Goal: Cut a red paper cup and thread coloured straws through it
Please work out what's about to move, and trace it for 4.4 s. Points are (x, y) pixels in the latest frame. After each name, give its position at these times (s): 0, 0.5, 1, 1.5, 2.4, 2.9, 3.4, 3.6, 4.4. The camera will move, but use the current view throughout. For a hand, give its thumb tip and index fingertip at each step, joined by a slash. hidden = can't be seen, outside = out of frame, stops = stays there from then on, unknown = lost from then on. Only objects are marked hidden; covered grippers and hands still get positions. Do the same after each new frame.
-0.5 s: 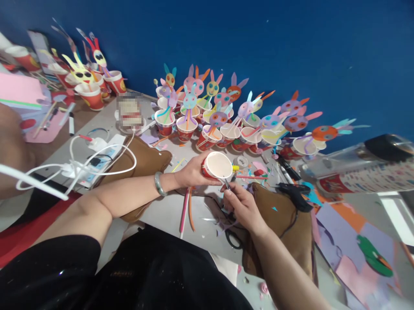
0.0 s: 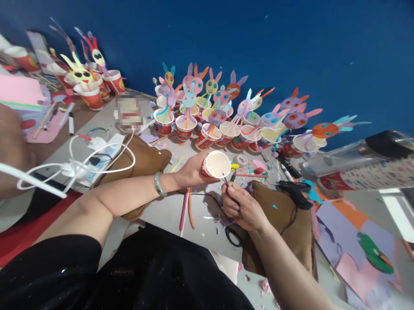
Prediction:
right hand: (226, 184)/(222, 192) (227, 184)/(224, 191) (227, 183)/(225, 189) (225, 183)/(225, 187) (225, 183)/(225, 186) (224, 184)/(225, 185) (224, 183)/(225, 184) (227, 183)/(223, 188) (224, 184)/(225, 183)

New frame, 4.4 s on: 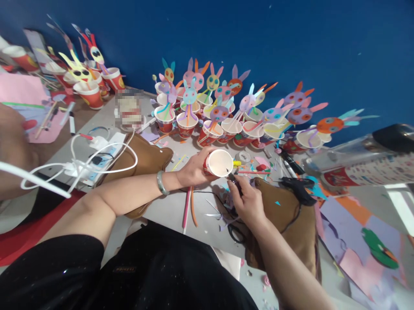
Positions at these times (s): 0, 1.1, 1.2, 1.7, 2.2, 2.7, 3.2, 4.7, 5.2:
red paper cup: (218, 164) (218, 164) (218, 164) (218, 164) (218, 166) (217, 176) (216, 181) (221, 177) (221, 178)
left hand: (223, 179)/(219, 151) (224, 179)/(220, 151) (224, 179)/(220, 151) (223, 178)/(223, 151) (222, 172)/(218, 173) (224, 170)/(225, 166) (226, 174)/(222, 174) (226, 184)/(217, 183) (226, 183)/(218, 181)
right hand: (227, 181)/(228, 180) (229, 181)/(225, 185) (231, 180)/(224, 186) (226, 182)/(222, 181) (226, 182)/(223, 180) (230, 184)/(230, 184) (229, 187)/(226, 186) (233, 193)/(234, 191) (234, 192)/(233, 192)

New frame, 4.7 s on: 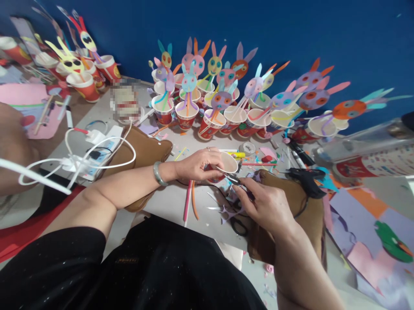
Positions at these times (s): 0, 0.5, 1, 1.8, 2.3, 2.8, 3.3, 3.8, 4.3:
small black snips: (234, 180) (236, 180) (235, 178) (236, 177) (235, 178) (235, 176) (240, 175) (249, 184) (245, 187)
left hand: (227, 177)/(219, 176) (227, 176)/(220, 174) (227, 174)/(221, 173) (228, 172)/(222, 172) (229, 173)/(221, 173) (230, 172)/(222, 172) (230, 168)/(224, 167) (233, 181)/(226, 179) (231, 183)/(226, 182)

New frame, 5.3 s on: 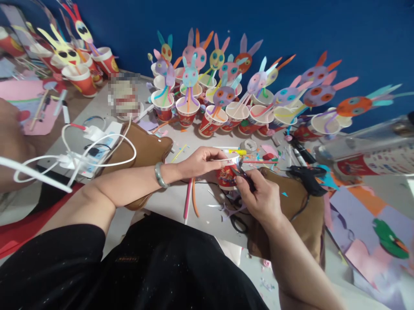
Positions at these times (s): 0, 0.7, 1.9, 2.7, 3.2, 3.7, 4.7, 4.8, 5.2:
red paper cup: (227, 173) (229, 173) (228, 174) (232, 171) (230, 167) (223, 165) (218, 187) stops
small black snips: (241, 173) (240, 172) (251, 181) (250, 187) (252, 179) (260, 184) (240, 176) stops
left hand: (235, 166)/(229, 166) (236, 170)/(228, 169) (235, 168)/(232, 167) (234, 182)/(235, 181) (230, 178)/(232, 178) (230, 164)/(229, 165) (230, 176)/(227, 172) (229, 178)/(226, 173) (228, 179)/(225, 173)

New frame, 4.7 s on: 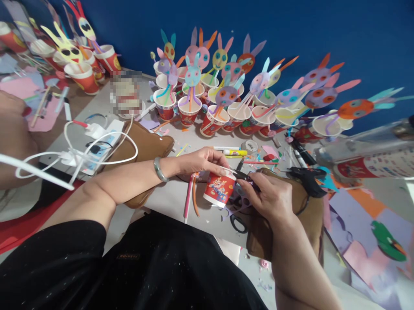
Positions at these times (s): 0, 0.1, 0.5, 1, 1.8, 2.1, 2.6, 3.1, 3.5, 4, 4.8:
red paper cup: (219, 187) (219, 188) (218, 188) (218, 188) (223, 175) (219, 178) (221, 176) (223, 176) (223, 177) (225, 177) (229, 173)
small black snips: (241, 177) (241, 177) (240, 178) (240, 179) (244, 175) (239, 178) (239, 182) (240, 187) (242, 184) (241, 181) (242, 178)
left hand: (231, 176)/(228, 172) (230, 178)/(227, 173) (229, 179)/(226, 173) (230, 178)/(226, 174) (232, 167)/(228, 165) (228, 171)/(225, 171) (228, 178)/(227, 178) (226, 180)/(226, 183) (230, 180)/(227, 179) (235, 178)/(228, 175) (236, 171)/(230, 170)
right hand: (238, 180)/(246, 185) (238, 181)/(246, 186) (236, 181)/(245, 188) (237, 181)/(245, 190) (239, 179)/(244, 186) (237, 182)/(244, 189) (237, 187)/(248, 196) (239, 189)/(251, 199) (240, 187)/(251, 198) (240, 184)/(250, 196) (238, 179)/(246, 192)

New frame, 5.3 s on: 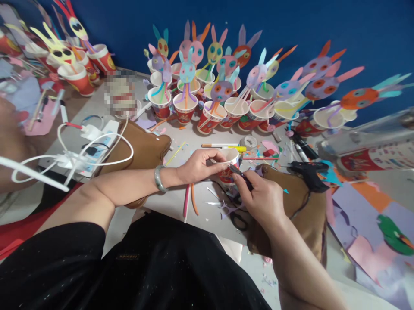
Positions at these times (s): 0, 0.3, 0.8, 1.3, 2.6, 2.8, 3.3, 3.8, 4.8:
right hand: (233, 174)/(241, 185) (233, 174)/(240, 184) (232, 174)/(239, 186) (232, 172)/(240, 186) (232, 172)/(241, 186) (232, 172)/(241, 186) (234, 171)/(241, 186) (241, 170)/(246, 185) (239, 167)/(236, 185)

